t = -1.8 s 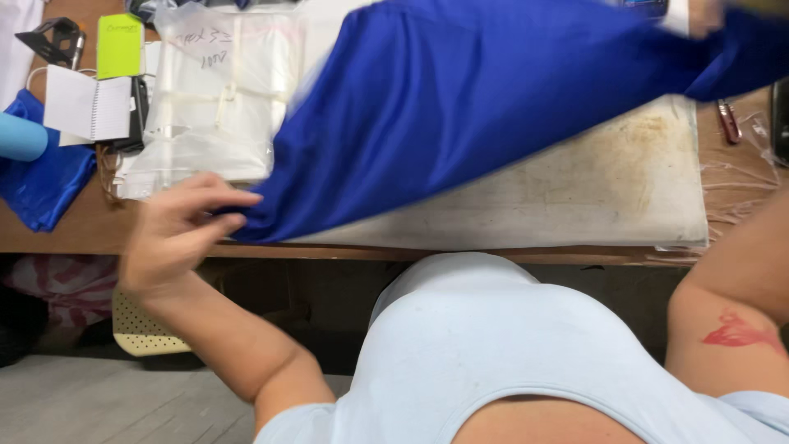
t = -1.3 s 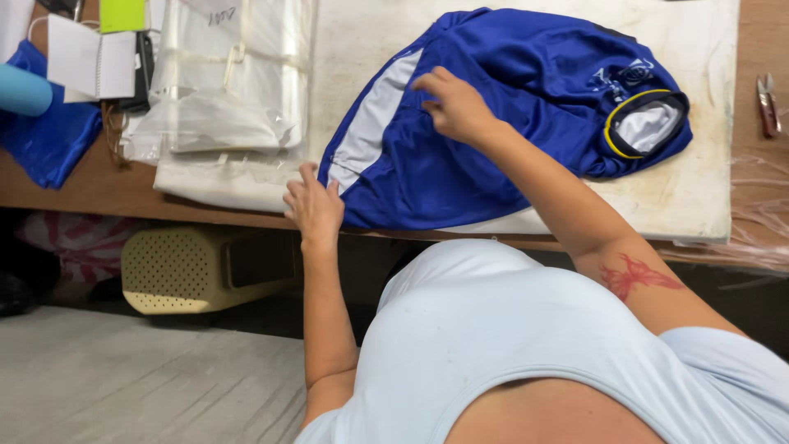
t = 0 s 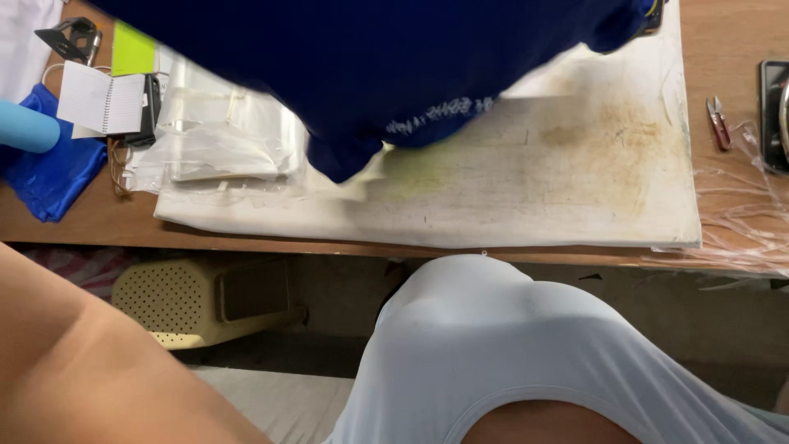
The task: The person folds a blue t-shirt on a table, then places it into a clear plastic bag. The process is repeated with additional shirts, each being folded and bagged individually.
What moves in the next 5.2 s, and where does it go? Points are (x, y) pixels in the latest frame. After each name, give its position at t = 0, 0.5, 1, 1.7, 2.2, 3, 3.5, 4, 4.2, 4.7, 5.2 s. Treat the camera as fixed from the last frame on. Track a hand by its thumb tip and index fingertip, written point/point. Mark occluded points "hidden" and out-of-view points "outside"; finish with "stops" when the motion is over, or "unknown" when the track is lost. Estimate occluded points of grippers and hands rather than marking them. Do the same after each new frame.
blue t-shirt with yellow trim: (407, 62) (231, 70) (490, 152) (476, 162) (475, 157) (472, 149) (456, 144) (461, 119) (474, 110) (499, 127) (509, 135)
left hand: (68, 109)/(41, 84) (232, 187)/(210, 138) (517, 231)/(535, 204) (332, 105)/(318, 101) unknown

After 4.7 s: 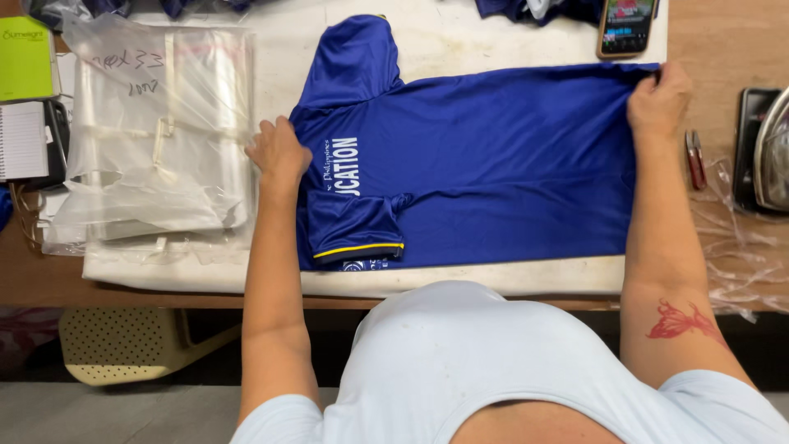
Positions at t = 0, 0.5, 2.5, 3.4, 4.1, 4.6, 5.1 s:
blue t-shirt with yellow trim: (475, 166) (484, 167) (479, 184) (462, 204) (459, 217) (450, 223) (448, 226)
left hand: (297, 151)/(287, 129) outside unknown
right hand: (651, 76)/(647, 69) (598, 101)/(606, 90) (632, 97)/(637, 80) (630, 133)/(631, 128) (366, 272)/(374, 261) (400, 248)/(384, 251) (396, 285)/(376, 281)

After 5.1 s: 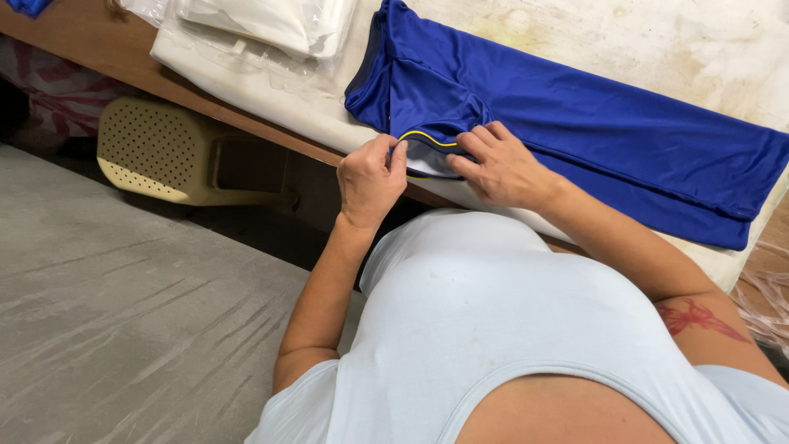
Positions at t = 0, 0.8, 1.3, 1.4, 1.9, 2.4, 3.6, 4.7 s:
blue t-shirt with yellow trim: (561, 130) (585, 130) (580, 145) (575, 140) (575, 139) (521, 114) (441, 77) (506, 73)
left hand: (399, 144)/(394, 148) (429, 90)/(443, 35) (486, 130)/(510, 102) (498, 133)/(515, 120) (440, 112)/(452, 69) (561, 135)/(570, 75) (420, 124)/(431, 128) (456, 156)/(470, 139)
right hand: (467, 180)/(450, 166) (500, 54)/(520, 33) (703, 202)/(721, 183) (743, 222)/(748, 216) (739, 197)/(768, 205) (603, 145)/(630, 105) (370, 30)/(374, 21) (577, 134)/(569, 120)

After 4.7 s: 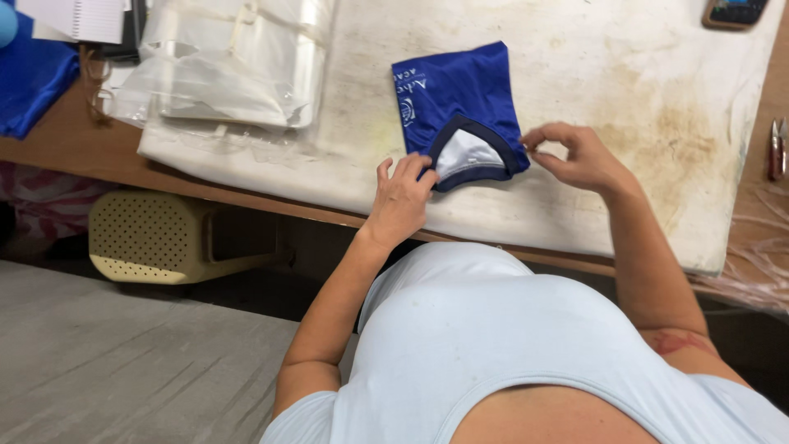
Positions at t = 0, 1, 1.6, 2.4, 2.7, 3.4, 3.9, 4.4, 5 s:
blue t-shirt with yellow trim: (459, 115) (466, 124) (529, 140) (529, 140) (529, 140) (529, 140) (522, 143) (582, 166) (560, 156)
clear plastic bag: hidden hidden hidden hidden (251, 50) (397, 165) (395, 83) (403, 86) (408, 70)
left hand: (432, 193)/(441, 175) (517, 168)/(512, 120) (227, 120)/(209, 104) (238, 73)/(241, 77) (233, 71)/(226, 72) (366, 149)/(346, 125) (344, 65)/(323, 33) (443, 122)/(451, 91) (447, 95)/(454, 83)
right hand: (533, 154)/(523, 143) (501, 93)/(499, 59) (603, 153)/(609, 156) (607, 153)/(612, 154) (604, 148)/(610, 152) (428, 125)/(394, 84) (535, 111)/(547, 78) (603, 136)/(622, 129) (498, 101)/(500, 80)

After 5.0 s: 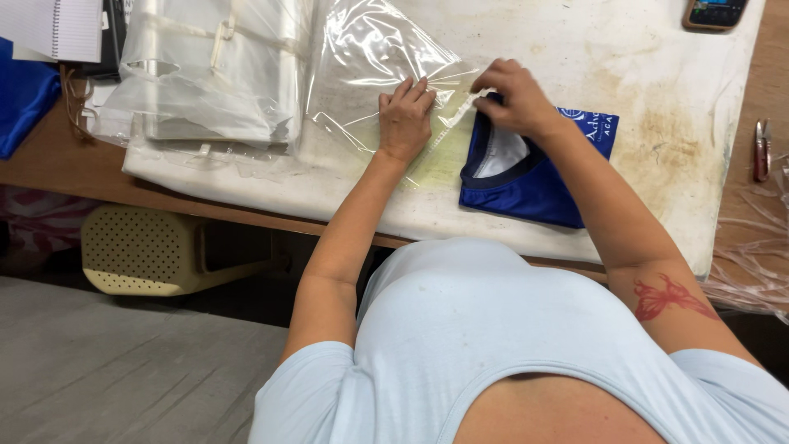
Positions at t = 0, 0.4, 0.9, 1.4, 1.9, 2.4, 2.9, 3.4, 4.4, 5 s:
blue t-shirt with yellow trim: (539, 163) (536, 161) (522, 148) (527, 125) (489, 97) (460, 97) (494, 120) (421, 44) (426, 61) (430, 57)
clear plastic bag: (388, 80) (385, 83) (400, 72) (400, 67) (380, 62) (395, 51) (425, 53) (420, 49) (428, 72) (431, 67)
left hand: (428, 103)/(434, 91) (431, 102)/(438, 93) (452, 130)/(474, 79) (433, 145)/(441, 109) (427, 150)/(435, 103) (429, 159)/(442, 117) (442, 159)/(451, 128) (434, 156)/(434, 111) (405, 92)/(382, 50) (456, 177)/(451, 114)
right hand: (478, 109)/(479, 88) (497, 96)/(505, 88) (484, 103)/(492, 88) (465, 167)/(460, 127) (417, 132)/(407, 91) (479, 57)/(484, 36) (496, 186)/(483, 153) (425, 108)/(405, 86) (436, 154)/(417, 131) (455, 154)/(432, 121)

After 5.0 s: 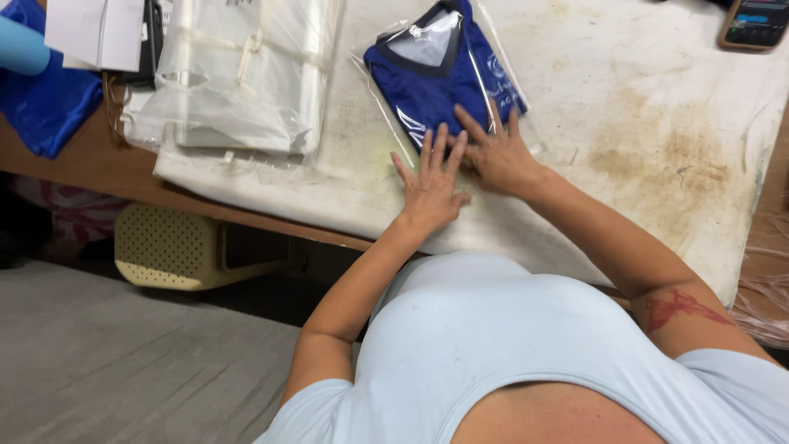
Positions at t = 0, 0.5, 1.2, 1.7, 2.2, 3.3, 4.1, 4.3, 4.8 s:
blue t-shirt with yellow trim: (444, 76) (452, 112) (451, 142) stops
clear plastic bag: (446, 84) (443, 110) (450, 102) (448, 112) (450, 97) (456, 119) (466, 122) (470, 137) (466, 134)
left hand: (468, 193)/(464, 131) (455, 124)/(453, 85) (451, 168)/(455, 126) (452, 163)/(455, 124) (455, 159)/(457, 119) (442, 203)/(461, 186) (448, 186)/(465, 163) (430, 193)/(455, 171) (409, 195)/(421, 192)
right hand: (467, 170)/(446, 136) (484, 132)/(480, 108) (473, 199)/(469, 195) (458, 196)/(456, 191) (474, 192)/(465, 185) (502, 201)/(498, 194) (506, 229)/(493, 225) (652, 272)/(645, 274) (602, 199)/(588, 166)

